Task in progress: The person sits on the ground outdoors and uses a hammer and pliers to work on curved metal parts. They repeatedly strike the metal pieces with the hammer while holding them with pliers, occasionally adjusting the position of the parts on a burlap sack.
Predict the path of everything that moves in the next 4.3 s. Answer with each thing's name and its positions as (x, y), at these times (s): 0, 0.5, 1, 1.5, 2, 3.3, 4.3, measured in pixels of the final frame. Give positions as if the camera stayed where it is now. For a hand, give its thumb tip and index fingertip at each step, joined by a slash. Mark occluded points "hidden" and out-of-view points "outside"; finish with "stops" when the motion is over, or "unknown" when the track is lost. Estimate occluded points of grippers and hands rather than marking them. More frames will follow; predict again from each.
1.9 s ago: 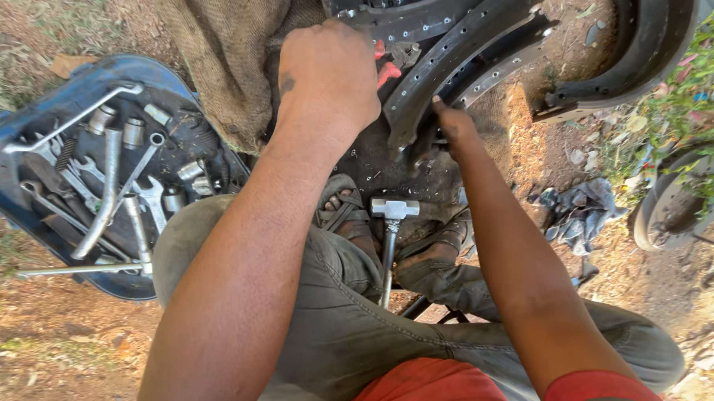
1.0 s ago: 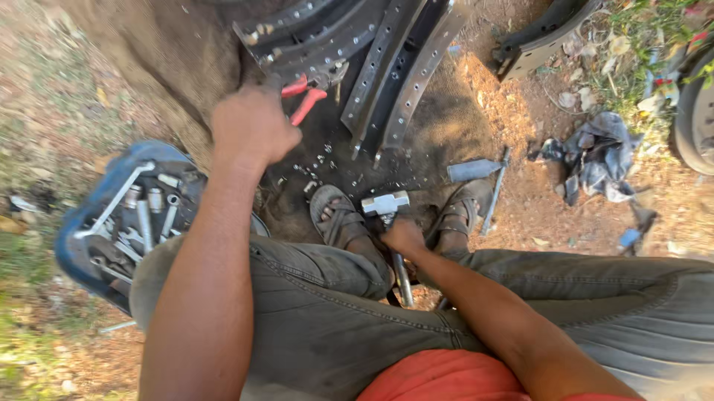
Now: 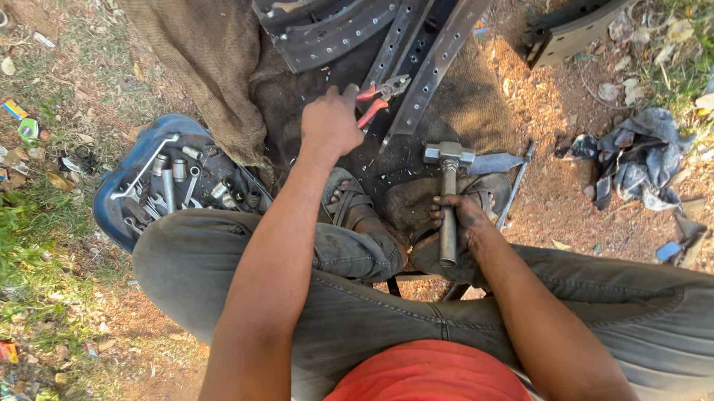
steel hammer: (448, 187) (451, 190) (534, 111) (437, 129) (457, 187) (464, 174) (455, 184)
red-handled pliers with steel punch: (379, 97) (377, 101) (380, 105) (374, 114) (379, 111) (346, 95) (345, 101)
left hand: (352, 127)/(352, 95) (350, 130)/(350, 101) (347, 129)/(355, 98) (349, 134)/(357, 104) (348, 134)/(354, 104) (320, 123)/(322, 89) (319, 127)/(321, 99)
right hand: (437, 200)/(437, 204) (441, 198)/(441, 200) (503, 163)/(523, 130) (429, 166)/(451, 134) (445, 208)/(460, 196) (451, 196)/(464, 179) (459, 221)/(471, 190)

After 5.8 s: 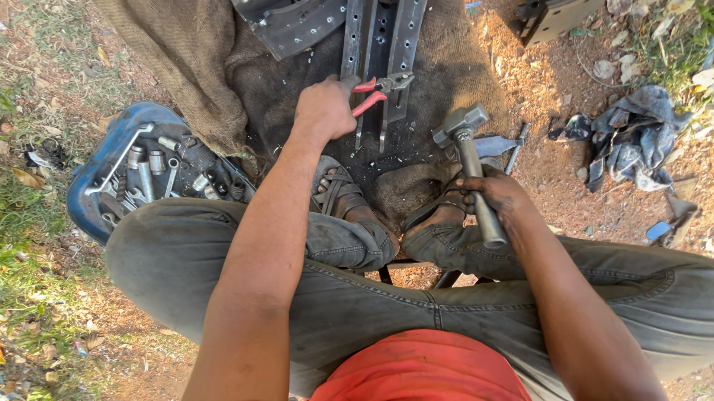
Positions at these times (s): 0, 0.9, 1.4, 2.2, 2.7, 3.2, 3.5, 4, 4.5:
steel hammer: (472, 164) (460, 138) (470, 167) (478, 172) (471, 169) (470, 167) (470, 166) (469, 166) (501, 73)
red-handled pliers with steel punch: (379, 89) (374, 100) (378, 80) outside (332, 63) (328, 70) (327, 68) (326, 69) (332, 76)
left hand: (345, 118)/(354, 87) (343, 114)/(353, 90) (342, 102)/(351, 75) (391, 89)/(388, 6) (311, 104)/(306, 63) (311, 106)/(307, 67) (313, 109)/(305, 71) (307, 109)/(303, 70) (302, 104)/(306, 73)
right hand: (460, 183)/(467, 171) (448, 178)/(466, 151) (457, 187)/(456, 190) (462, 186)/(465, 191) (455, 184)/(459, 189) (453, 183)/(458, 186) (453, 182)/(458, 184) (452, 182)/(459, 184) (456, 154)/(480, 112)

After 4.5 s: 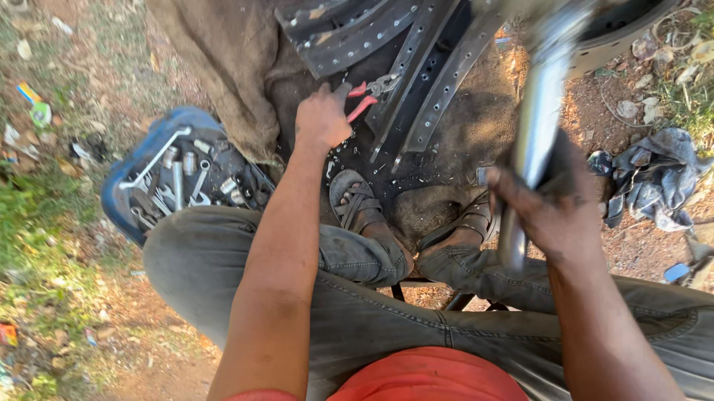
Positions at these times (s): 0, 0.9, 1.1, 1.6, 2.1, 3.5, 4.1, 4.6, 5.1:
steel hammer: (543, 100) (475, 190) (480, 191) (493, 195) (489, 197) (491, 161) (484, 175) (514, 192) (502, 219)
red-handled pliers with steel punch: (369, 95) (371, 95) (363, 94) (426, 101) (415, 105) (408, 110) (420, 89) (431, 84) (408, 132)
left hand: (338, 118)/(346, 90) (341, 123)/(346, 93) (336, 121)/(341, 90) (381, 117)/(406, 89) (376, 119)/(398, 90) (377, 120)/(394, 95) (389, 104)/(399, 83) (394, 126)/(395, 83) (399, 167)/(387, 153)
right hand: (494, 174)/(518, 136) (460, 218)/(476, 199) (468, 217)/(478, 200) (468, 220)/(484, 201) (467, 221)/(484, 204) (466, 187)/(494, 160) (468, 186)/(474, 193) (432, 166)/(455, 184) (466, 190)/(490, 204)

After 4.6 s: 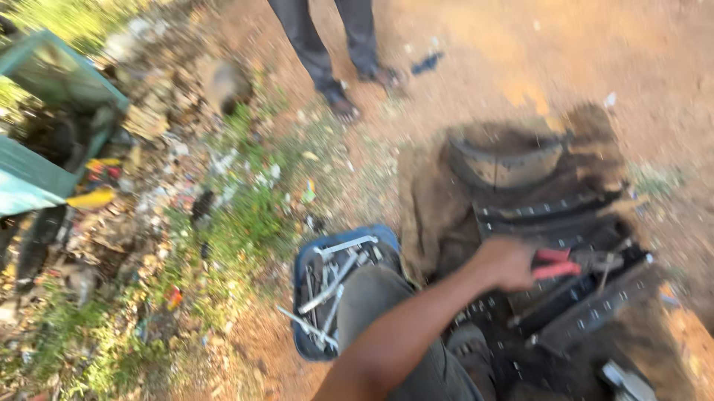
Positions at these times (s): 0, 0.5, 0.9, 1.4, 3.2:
steel hammer: (627, 384) outside outside outside outside
red-handled pliers with steel punch: (569, 263) (530, 295) (527, 285) (538, 283) (540, 223)
left hand: (527, 277)/(539, 250) (512, 317)/(504, 302) (526, 316)/(511, 299) (550, 311)/(541, 301) (562, 250)/(555, 246)
right hand: (538, 341)/(556, 375) (567, 390)/outside (579, 397)/(593, 396) (561, 374)/(573, 377) outside

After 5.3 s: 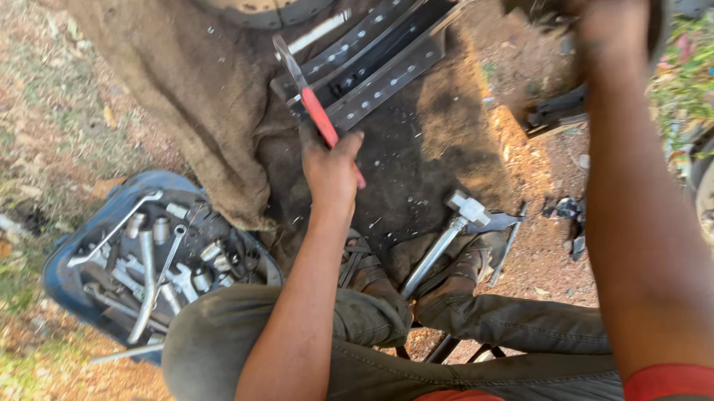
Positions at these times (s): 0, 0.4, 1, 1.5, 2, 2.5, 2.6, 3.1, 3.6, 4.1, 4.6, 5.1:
red-handled pliers with steel punch: (312, 102) (276, 95) (303, 104) (294, 110) (293, 113) (301, 119) (304, 117) (330, 99) (300, 93) (259, 95) (279, 90) (291, 91)
curved metal brake shoe: (368, 65) (368, 65) (368, 65) (368, 65) (368, 65) (368, 65) (368, 65) (368, 65) (368, 65) (363, 68) (410, 90) (432, 145)
left hand: (357, 132)/(335, 122) (329, 116)/(284, 83) (336, 113)/(321, 104) (325, 111)/(313, 105) (322, 115)/(317, 112) (323, 114)/(316, 112) (327, 117)/(309, 98) (378, 128)/(351, 96) (346, 117)/(319, 94) (310, 116)/(277, 89) (321, 105)/(275, 68) (334, 116)/(310, 87)
right hand: outside (379, 124)/(386, 110) (414, 180)/(418, 163) (356, 191)/(357, 177) (332, 216)/(332, 196) (398, 223)/(400, 212) (397, 234)/(397, 219) (352, 218)/(353, 198) (359, 176)/(360, 153) (377, 65)/(351, 33) (407, 119)/(388, 63) (419, 168)/(420, 128)

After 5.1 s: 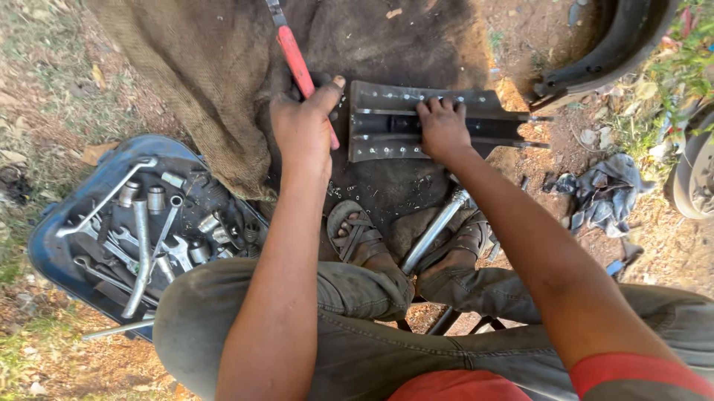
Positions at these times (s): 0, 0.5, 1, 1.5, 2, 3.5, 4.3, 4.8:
steel hammer: (446, 214) (456, 216) (536, 291) (487, 291) (480, 315) (432, 290) (441, 287) (457, 294)
red-handled pliers with steel punch: (293, 58) (381, 71) (440, 106) (446, 147) (442, 174) (440, 148) (434, 143) (450, 148)
curved metal brake shoe: (433, 123) (422, 112) stops
left hand: (338, 84)/(312, 55) (404, 113)/(385, 80) (424, 162)/(400, 124) (416, 197)/(406, 152) (414, 211)/(403, 175) (427, 190)/(406, 162) (425, 180)/(410, 152) (423, 180)/(421, 145)
right hand: (420, 146)/(422, 104) (415, 224)/(443, 229) (493, 240)/(485, 241) (441, 253)/(443, 254) (440, 265)/(439, 263) (406, 270)/(407, 271) (417, 275)/(418, 275) (437, 281)/(433, 279)

